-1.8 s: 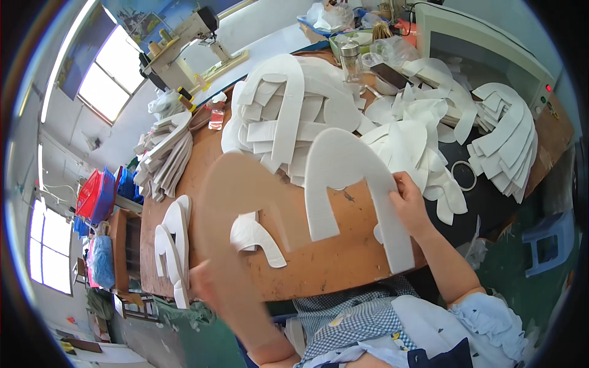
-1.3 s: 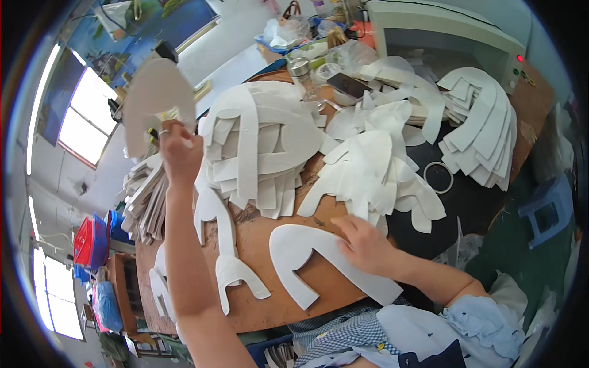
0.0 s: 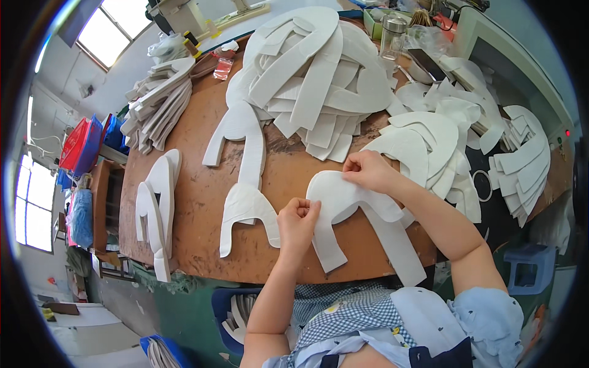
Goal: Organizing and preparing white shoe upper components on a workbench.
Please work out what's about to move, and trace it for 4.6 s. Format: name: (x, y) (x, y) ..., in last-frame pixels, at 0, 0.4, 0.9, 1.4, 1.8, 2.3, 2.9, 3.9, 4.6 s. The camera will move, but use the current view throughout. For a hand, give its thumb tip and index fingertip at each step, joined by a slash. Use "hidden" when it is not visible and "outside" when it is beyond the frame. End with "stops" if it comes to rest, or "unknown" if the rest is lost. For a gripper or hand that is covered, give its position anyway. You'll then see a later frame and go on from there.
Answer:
left hand: (318, 202)/(315, 210) (310, 198)/(306, 208) (310, 200)/(304, 206) (313, 227)/(298, 216) (314, 227)/(298, 215) (353, 215)/(345, 184) (352, 211)/(348, 183) (344, 238)/(318, 209) (359, 234)/(357, 217)
right hand: (345, 177)/(348, 176) (338, 177)/(344, 175) (336, 175)/(343, 176) (336, 184)/(342, 172) (335, 184)/(342, 172) (371, 196)/(373, 173) (381, 201)/(383, 178) (370, 228)/(377, 198) (373, 222)/(376, 204)

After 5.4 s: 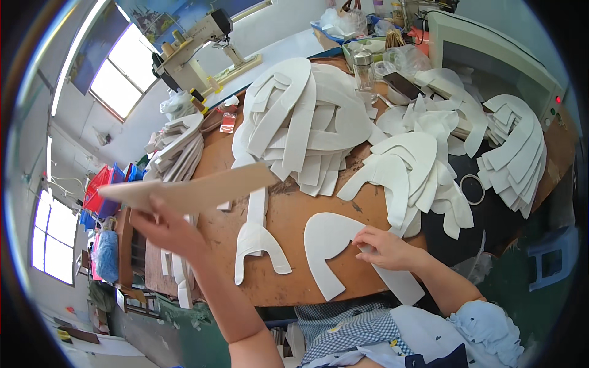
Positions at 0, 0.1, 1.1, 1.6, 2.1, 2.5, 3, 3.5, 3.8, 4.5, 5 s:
large white U-shaped shoe upper: (175, 195) (168, 115) (286, 116) stops
large white U-shaped shoe upper: (339, 230) (342, 230) (345, 231) (351, 230) (375, 260) stops
small white U-shaped toe lining: (129, 191) (161, 106) (290, 92) stops
small white U-shaped toe lining: (387, 171) (387, 171) (387, 171) (387, 171) (384, 173) (378, 173) (325, 242) (328, 239) (327, 232) stops
left hand: (155, 195)/(144, 196) (204, 127)/(190, 125) (349, 154)/(343, 131) (347, 154)/(335, 135) (353, 210)/(347, 189) (332, 263)/(323, 240) (322, 248)/(293, 227) (313, 253)/(315, 259) (314, 249)/(312, 257) (313, 247)/(311, 257) (315, 264)/(305, 259)
right hand: (360, 257)/(358, 246) (361, 253)/(358, 243) (357, 256)/(354, 248) (361, 248)/(358, 239) (392, 186)/(405, 177) (388, 184)/(397, 176) (354, 233)/(358, 234) (348, 226)/(353, 225) (339, 220)/(348, 218) stops

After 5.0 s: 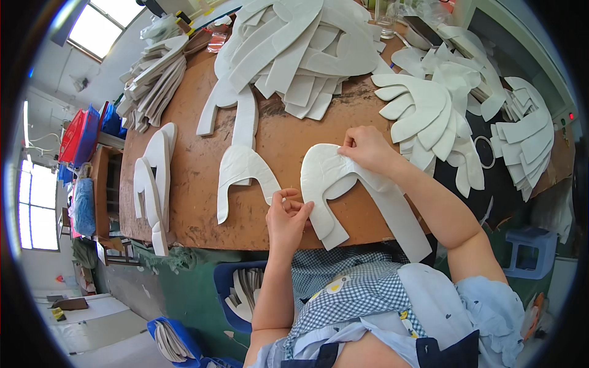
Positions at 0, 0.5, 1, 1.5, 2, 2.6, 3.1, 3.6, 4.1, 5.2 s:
large white U-shaped shoe upper: (387, 202) (387, 202) (387, 202) (387, 202) (387, 202) (358, 175) (357, 175) (395, 217) (378, 219) (370, 170)
small white U-shaped toe lining: (325, 165) (327, 163) (330, 158) (331, 158) (336, 161) (331, 161) (333, 161) (327, 167) (324, 159) (345, 156)
left hand: (310, 202)/(297, 195) (325, 192)/(311, 170) (352, 190)/(351, 158) (353, 191)/(355, 161) (335, 182)/(322, 155) (318, 182)/(301, 167) (320, 184)/(318, 174) (376, 204)/(377, 188) (359, 197)/(356, 183) (188, 152)/(191, 147)
right hand: (341, 150)/(350, 152) (341, 152)/(349, 151) (380, 176)/(385, 162) (379, 179)/(386, 168) (360, 220)/(363, 174) (356, 177)/(360, 155) (360, 174)/(364, 155) (388, 195)/(394, 189) (369, 194)/(368, 174) (387, 180)/(393, 162)

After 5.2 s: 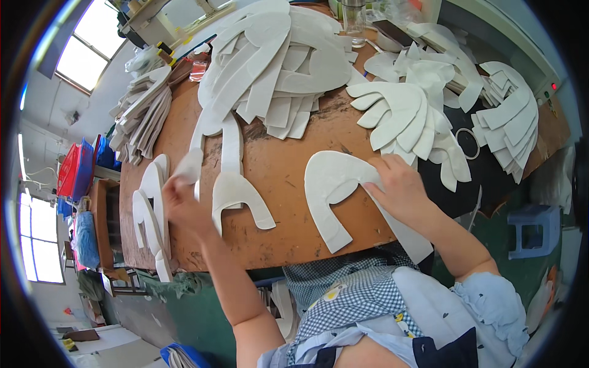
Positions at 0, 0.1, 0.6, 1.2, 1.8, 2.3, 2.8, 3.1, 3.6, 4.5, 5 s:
large white U-shaped shoe upper: (354, 179) (352, 180) (344, 166) (388, 104) outside (275, 44) (286, 41) stops
large white U-shaped shoe upper: hidden hidden (333, 189) (332, 174) (336, 174) (336, 176) (354, 170) (337, 165) (372, 207) stops
small white U-shaped toe lining: (329, 169) (329, 169) (331, 161) (382, 85) outside (261, 22) (285, 14) stops
small white U-shaped toe lining: (188, 167) (223, 162) (232, 160) (232, 160) (232, 160) (232, 160) (229, 161) (226, 147) (310, 170) (316, 181) (315, 182)
left hand: (183, 181)/(185, 176) (255, 165)/(251, 160) (318, 192)/(304, 180) (319, 194)/(316, 184) (337, 210)/(331, 190) (328, 208)/(330, 190) (227, 177)/(213, 174) (209, 159)/(203, 156) (275, 192)/(277, 179) (297, 194)/(297, 205) (297, 195)/(296, 205)
right hand: (373, 187)/(376, 169) (362, 184)/(363, 163) (362, 185)/(362, 182) (421, 127)/(419, 122) outside (294, 25)/(293, 9) (366, 217)/(365, 181) (365, 209)/(346, 184) (358, 184)/(342, 163) (325, 169)/(334, 169) (324, 169)/(334, 169)

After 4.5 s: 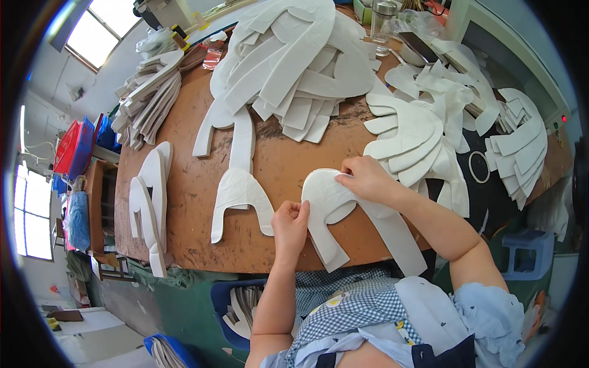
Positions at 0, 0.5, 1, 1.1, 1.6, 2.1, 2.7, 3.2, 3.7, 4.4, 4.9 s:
large white U-shaped shoe upper: (385, 221) (385, 221) (385, 221) (385, 221) (385, 221) (385, 221) (385, 221) (381, 231) (366, 246) (358, 223) (360, 234)
small white U-shaped toe lining: (327, 189) (325, 190) (322, 189) (322, 189) (320, 190) (328, 192) (336, 193) (333, 196) (319, 194) (306, 212) (321, 202)
left hand: (306, 201)/(305, 211) (306, 202)/(303, 212) (312, 227)/(298, 220) (312, 227)/(298, 220) (337, 208)/(330, 179) (352, 222)/(350, 189) (328, 211)/(316, 185) (327, 217)/(320, 197) (351, 233)/(345, 221) (266, 194)/(271, 196) (309, 219)/(319, 209)
right hand: (338, 178)/(346, 178) (337, 178)/(346, 178) (335, 174)/(345, 175) (334, 175)/(344, 175) (338, 180)/(346, 179) (382, 210)/(382, 193) (362, 253)/(367, 211) (383, 230)/(392, 216) (361, 229)/(358, 209) (379, 231)/(379, 212) (361, 201)/(355, 202)

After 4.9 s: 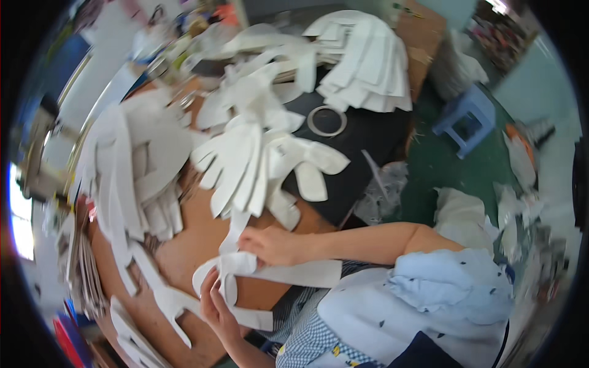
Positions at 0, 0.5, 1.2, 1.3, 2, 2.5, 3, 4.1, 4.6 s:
left hand: (219, 288)/(220, 275) (238, 284)/(225, 267) (243, 281)/(229, 265) (245, 279)/(230, 263) (252, 278)/(234, 260) (264, 278)/(244, 256) (255, 280)/(239, 260) (263, 280)/(245, 260) (268, 282)/(253, 258)
right hand: (244, 245)/(247, 245) (253, 258)/(249, 246) (258, 252)/(250, 239) (258, 250)/(251, 238) (265, 251)/(257, 238) (385, 222)/(381, 221) (392, 271)/(390, 276) (351, 239)/(352, 236) (356, 224)/(356, 222)

